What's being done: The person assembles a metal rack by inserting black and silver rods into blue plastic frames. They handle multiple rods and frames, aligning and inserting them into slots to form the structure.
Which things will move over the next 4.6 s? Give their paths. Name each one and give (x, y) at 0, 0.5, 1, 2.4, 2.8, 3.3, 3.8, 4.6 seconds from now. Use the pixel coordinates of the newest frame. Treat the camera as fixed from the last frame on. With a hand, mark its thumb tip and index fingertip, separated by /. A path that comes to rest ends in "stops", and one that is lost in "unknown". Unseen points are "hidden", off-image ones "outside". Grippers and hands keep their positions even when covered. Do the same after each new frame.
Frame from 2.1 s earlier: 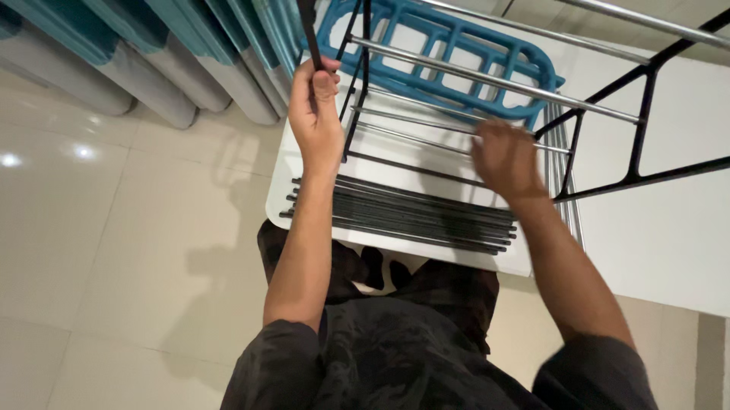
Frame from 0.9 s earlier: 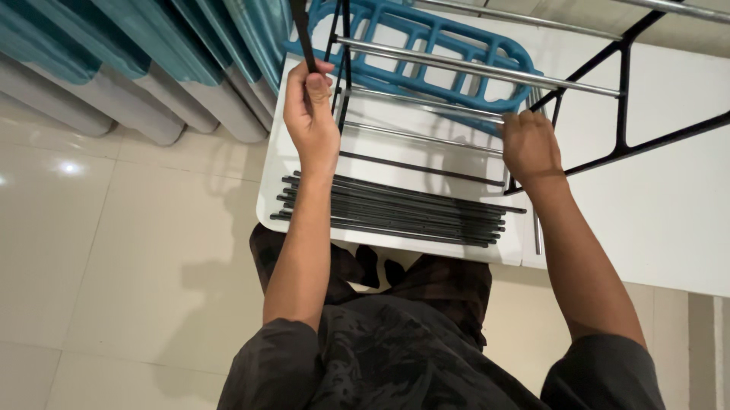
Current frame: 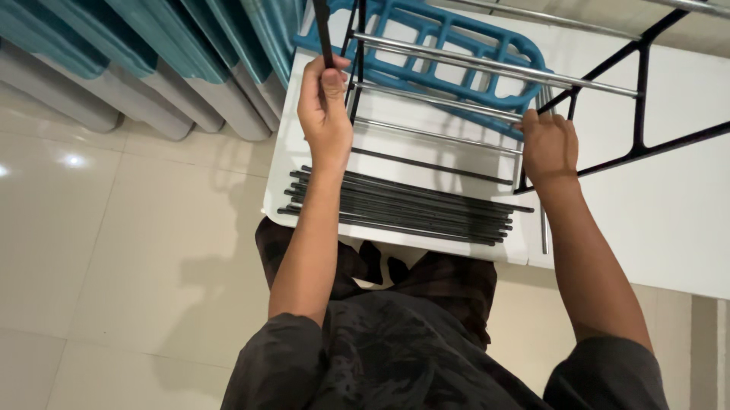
black-framed rack with silver crossbars: (493, 66) (497, 67) (484, 75) (489, 75) (484, 75) (479, 76) (455, 88) (402, 113)
silver metal rod: (456, 105) (457, 103) (442, 175) (571, 178) (574, 178) hidden hidden hidden
silver metal rod: hidden hidden hidden hidden hidden hidden (451, 187) (417, 237)
left hand: (333, 74)/(345, 64) (339, 75)/(350, 65) (311, 75)/(323, 64) (315, 75)/(324, 63) (316, 74)/(327, 60) (326, 107)/(335, 93) (307, 139)/(318, 138) (302, 133)/(316, 122)
right hand: (524, 129)/(528, 130) (501, 123)/(504, 120) (529, 220)/(529, 217) (589, 220)/(588, 210) (497, 214)/(494, 210) (408, 138)/(411, 134) (429, 189)/(416, 184) (393, 246)/(392, 240)

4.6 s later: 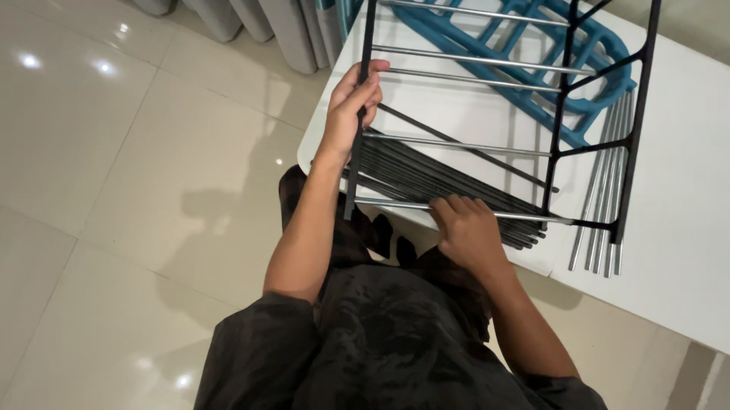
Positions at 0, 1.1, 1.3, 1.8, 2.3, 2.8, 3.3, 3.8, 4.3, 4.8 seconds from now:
black-framed rack with silver crossbars: (485, 74) (486, 69) (488, 63) (512, 65) (541, 66) (548, 61) (538, 55) (520, 75) (575, 65) (575, 65)
silver metal rod: (462, 211) (466, 213) (463, 209) (448, 219) (440, 208) (433, 208) (430, 211) (435, 234) (500, 235) (561, 199)
left hand: (374, 73)/(389, 66) (369, 77)/(383, 61) (363, 67)/(377, 52) (363, 67)/(354, 37) (554, 228)/(561, 205) (549, 223)/(560, 208) (553, 222)/(556, 211) (565, 223)/(570, 218) (630, 204)/(662, 193) (530, 132)/(571, 99)
right hand: (434, 214)/(435, 208) (428, 217)/(442, 210) (525, 219)/(532, 214) (534, 227)/(530, 221) (530, 235)/(537, 219) (572, 220)/(570, 207) (560, 217)/(562, 212) (575, 225)/(578, 213) (473, 279)/(481, 261) (580, 273)/(577, 265)

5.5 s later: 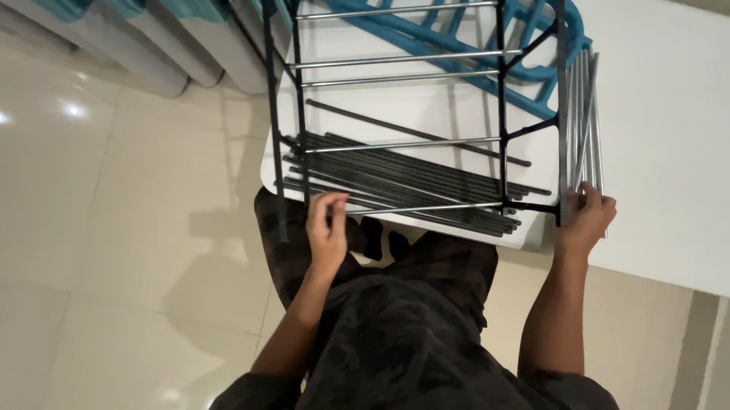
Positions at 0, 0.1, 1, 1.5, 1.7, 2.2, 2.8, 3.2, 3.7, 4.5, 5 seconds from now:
black-framed rack with silver crossbars: (408, 66) (408, 67) (393, 76) (390, 61) (397, 67) (395, 67) (396, 63) (400, 79) (407, 55) (415, 54) (411, 59)
silver metal rod: (587, 128) (587, 127) (632, 137) (632, 137) (632, 137) (632, 137) (632, 137) (632, 137) (635, 121) (586, 128) (572, 141)
silver metal rod: (403, 145) (403, 145) (388, 149) (393, 141) (395, 148) (397, 148) (421, 136) (421, 136) (421, 136) (432, 125) (426, 131)
left hand: (341, 201)/(344, 198) (357, 208)/(360, 204) (284, 181)/(283, 173) (287, 130)/(293, 131) (289, 132)/(294, 134) (294, 135)/(300, 140) (296, 223)/(297, 213) (335, 248)/(331, 245) (345, 227)/(357, 227) (431, 138)/(433, 119) (424, 138)/(425, 126)
right hand: (589, 188)/(590, 195) (588, 185)/(588, 190) (341, 170)/(335, 157) (307, 155)/(303, 140) (304, 159)/(300, 145) (307, 166)/(310, 157) (477, 212)/(474, 201) (681, 183)/(677, 178) (634, 163)/(652, 152) (593, 177)/(597, 166) (558, 184)/(563, 172)

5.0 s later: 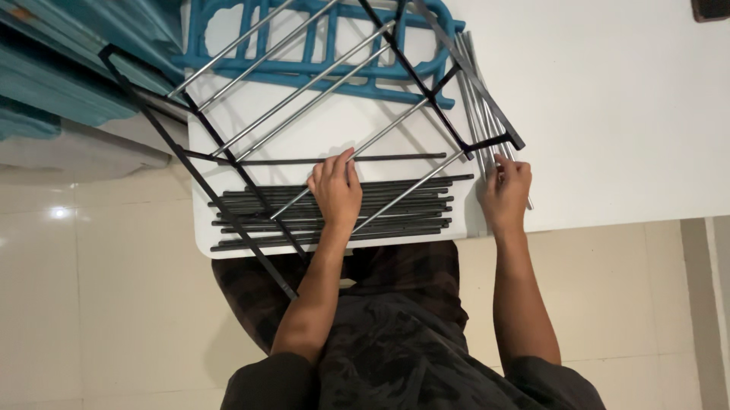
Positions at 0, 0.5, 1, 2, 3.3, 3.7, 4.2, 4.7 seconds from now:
black-framed rack with silver crossbars: (310, 98) (307, 101) (303, 121) (296, 131) (307, 127) (294, 143) (281, 153) (281, 153)
silver metal rod: (349, 158) (343, 165) (334, 187) (315, 195) (308, 236) (324, 250) (330, 211) (515, 97)
left hand: (354, 163)/(352, 151) (353, 168)/(348, 158) (358, 174)/(347, 178) (410, 166)/(411, 165) (389, 168)/(387, 189) (413, 177)/(416, 201) (262, 111)/(308, 113) (289, 151)/(315, 127)
right hand: (494, 169)/(496, 156) (490, 177)/(496, 164) (467, 183)/(460, 176) (422, 167)/(411, 164) (428, 171)/(421, 170) (415, 179)/(414, 177) (509, 186)/(497, 175) (521, 211)/(518, 186)

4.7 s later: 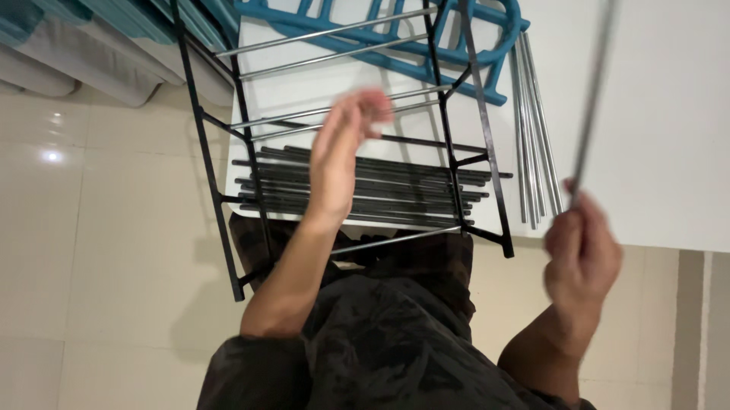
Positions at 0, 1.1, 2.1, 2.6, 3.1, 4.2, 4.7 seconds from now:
black-framed rack with silver crossbars: (344, 114) (351, 116) (352, 109) (352, 96) (355, 93) (354, 104) (354, 105)
silver metal rod: (593, 97) (542, 126) (553, 115) hidden hidden hidden hidden
silver metal rod: (370, 245) (370, 248) (383, 243) (376, 245) (381, 232) (370, 240) (367, 247)
left hand: (352, 114)/(377, 96) (387, 242)/(382, 239) (474, 225)/(469, 214) (461, 240)/(471, 231) (428, 260)/(438, 248) (285, 268)/(289, 253) (279, 262)/(290, 254)
right hand: (563, 215)/(564, 190) (542, 173)/(548, 159) (487, 221)/(487, 209) (494, 210)/(494, 203) (484, 206)/(487, 195) (289, 266)/(284, 249) (284, 272)/(283, 256)

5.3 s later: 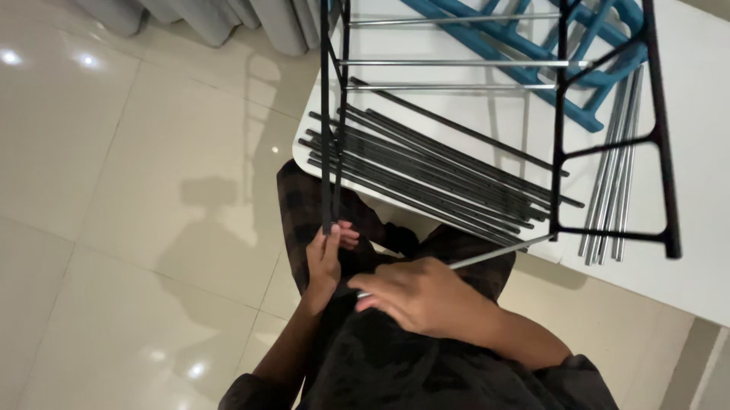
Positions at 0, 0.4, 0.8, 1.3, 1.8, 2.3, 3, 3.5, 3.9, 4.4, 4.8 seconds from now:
black-framed rack with silver crossbars: (462, 74) (463, 72) (463, 73) (459, 77) (451, 80) (444, 86) stops
silver metal rod: (454, 266) (443, 237) (498, 234) outside (640, 158) (621, 149) (602, 152) stops
thin black rod: hidden hidden hidden (430, 212) (430, 212) (430, 212) (415, 212) (408, 213) (414, 214) (413, 217) (413, 202)
left hand: (334, 227)/(347, 225) (348, 224)/(360, 221) (340, 220)/(353, 217) (335, 215)/(327, 189) (320, 225)/(317, 180) (336, 221)/(317, 187) (336, 215)/(319, 189) (370, 219)/(367, 200) (376, 206)/(381, 201) (373, 212)/(376, 208) (377, 194)/(375, 192)
right hand: (362, 313)/(354, 284) (346, 299)/(327, 284) (484, 375)/(503, 345) outside (609, 231)/(623, 220) (589, 236)/(597, 226) (450, 241)/(455, 228) (450, 239)/(453, 230) (454, 241)/(459, 232) (480, 240)/(480, 231) (468, 234)/(469, 218)

